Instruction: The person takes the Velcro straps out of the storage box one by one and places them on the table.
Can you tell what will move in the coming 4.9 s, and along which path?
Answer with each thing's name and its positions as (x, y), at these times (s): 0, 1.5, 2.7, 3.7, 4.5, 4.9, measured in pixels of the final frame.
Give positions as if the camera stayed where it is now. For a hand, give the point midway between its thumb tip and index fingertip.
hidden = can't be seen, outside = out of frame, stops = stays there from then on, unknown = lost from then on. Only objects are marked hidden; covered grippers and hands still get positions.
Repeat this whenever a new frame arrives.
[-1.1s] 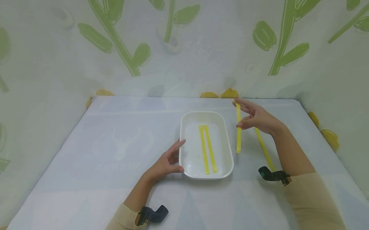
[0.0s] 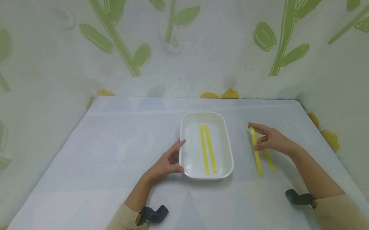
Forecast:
right hand: (251, 136) (250, 135) (245, 130) (225, 121) (203, 123) (200, 129)

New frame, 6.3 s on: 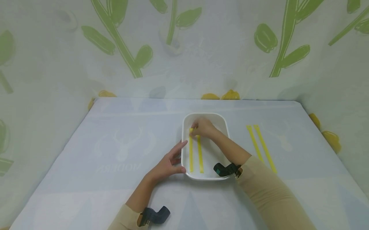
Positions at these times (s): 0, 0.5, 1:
right hand: (190, 133) (187, 130) (185, 125)

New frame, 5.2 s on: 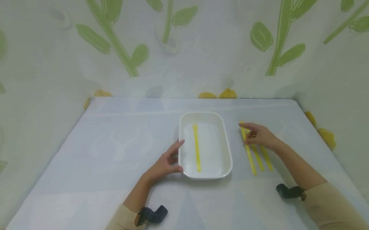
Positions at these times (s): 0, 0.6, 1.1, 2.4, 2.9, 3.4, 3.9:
right hand: (241, 134) (241, 137) (241, 137) (224, 119) (211, 113) (199, 113) (195, 119)

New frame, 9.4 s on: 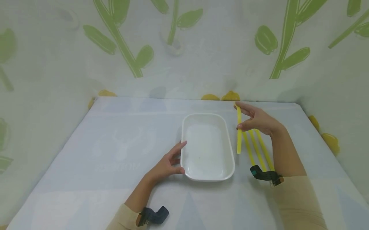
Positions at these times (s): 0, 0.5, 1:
yellow Velcro strap: (239, 130) (242, 141) (239, 151)
right hand: (236, 115) (238, 127) (234, 136)

